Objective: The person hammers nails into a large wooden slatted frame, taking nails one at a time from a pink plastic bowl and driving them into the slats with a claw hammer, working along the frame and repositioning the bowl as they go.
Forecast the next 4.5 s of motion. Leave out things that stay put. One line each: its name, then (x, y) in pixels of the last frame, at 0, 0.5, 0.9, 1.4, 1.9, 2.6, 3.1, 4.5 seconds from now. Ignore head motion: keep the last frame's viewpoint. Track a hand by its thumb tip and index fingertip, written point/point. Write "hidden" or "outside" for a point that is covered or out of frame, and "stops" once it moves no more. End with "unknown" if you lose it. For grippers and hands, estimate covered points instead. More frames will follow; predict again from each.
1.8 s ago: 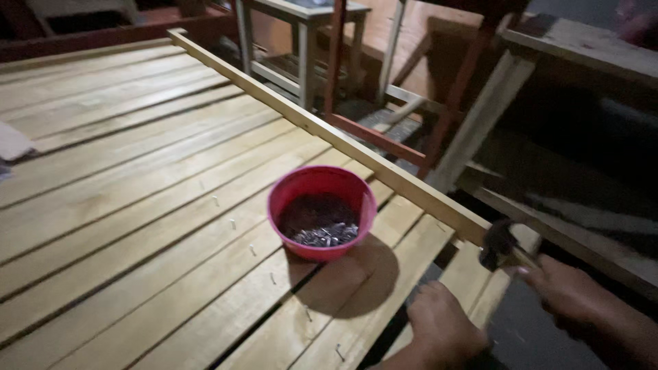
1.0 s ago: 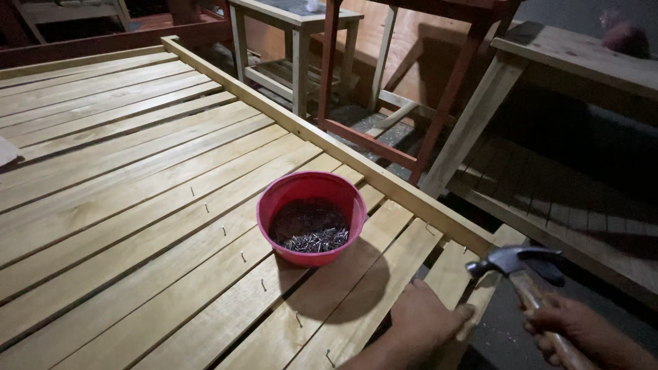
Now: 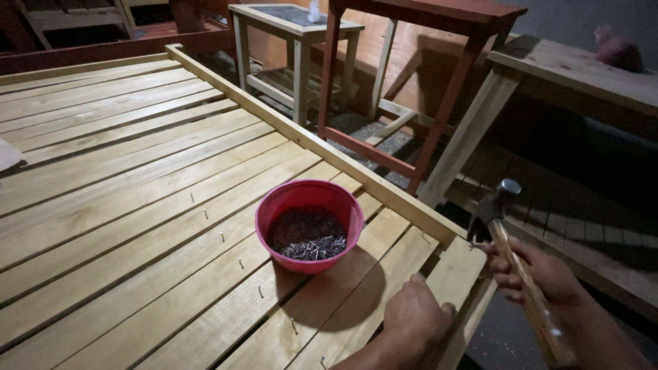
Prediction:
claw hammer with wooden handle: (514, 261) (516, 238) (516, 260) (537, 238) (530, 214) (514, 255) (487, 269) (512, 264)
left hand: (452, 309)/(417, 292) (450, 308)/(420, 297) (445, 309)/(421, 295) (443, 303)/(422, 292) (447, 304)/(424, 291) (432, 301)/(427, 290) stops
right hand: (513, 241)/(489, 253) (513, 222)/(496, 232) (527, 250)/(508, 252) (530, 215)/(518, 220) (522, 202)/(506, 208) (529, 240)/(509, 229) (495, 252)/(489, 234) (508, 232)/(497, 241)

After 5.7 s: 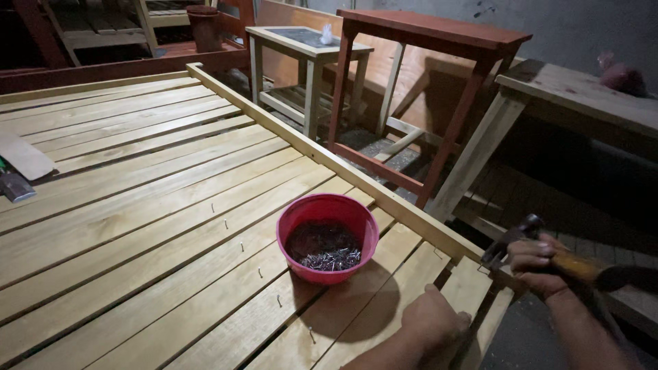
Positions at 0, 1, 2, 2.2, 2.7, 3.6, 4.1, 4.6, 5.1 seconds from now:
claw hammer with wooden handle: (555, 259) (520, 265) (496, 276) (520, 253) (534, 228) (524, 262) (410, 298) stops
loose pale wooden slat: (459, 298) (462, 300) (451, 300) (454, 300) (455, 305) (452, 308) (444, 310) (446, 309) (449, 313)
left hand: (464, 318)/(429, 300) (458, 313)/(437, 307) (443, 325)/(430, 310) (443, 323)/(431, 310) (439, 325)/(430, 310) (493, 357)/(417, 295) (471, 361)/(427, 305) (480, 369)/(434, 297) (470, 354)/(435, 312)
right hand: (545, 238)/(547, 248) (520, 243)/(511, 253) (499, 254)/(485, 265) (522, 235)/(516, 247) (546, 215)/(513, 219) (501, 281)/(520, 265) (434, 286)/(427, 296) (454, 330)/(429, 295) (454, 335)/(433, 302)

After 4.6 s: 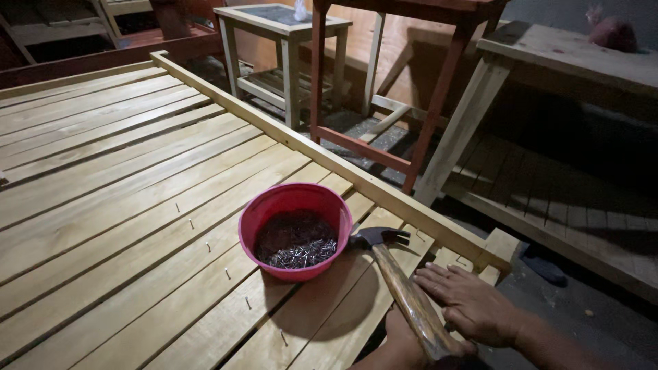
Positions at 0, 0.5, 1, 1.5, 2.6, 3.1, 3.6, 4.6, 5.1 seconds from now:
claw hammer with wooden handle: (398, 281) (398, 281) (398, 281) (430, 274) (517, 284) (519, 278) (517, 302) (521, 282) (528, 273)
left hand: (472, 348)/(424, 278) (462, 333)/(426, 293) (451, 327)/(433, 300) (457, 337)/(430, 303) (467, 344)/(415, 292) (469, 342)/(415, 292) (474, 346)/(418, 292) (469, 347)/(415, 292) (468, 346)/(413, 293)
right hand: (445, 311)/(419, 276) (444, 316)/(422, 284) (431, 285)/(420, 273) (418, 277)/(411, 276) (504, 310)/(516, 305) (517, 316)/(531, 300) (537, 319)/(545, 314) (535, 307)/(545, 317) (536, 309)/(544, 310)

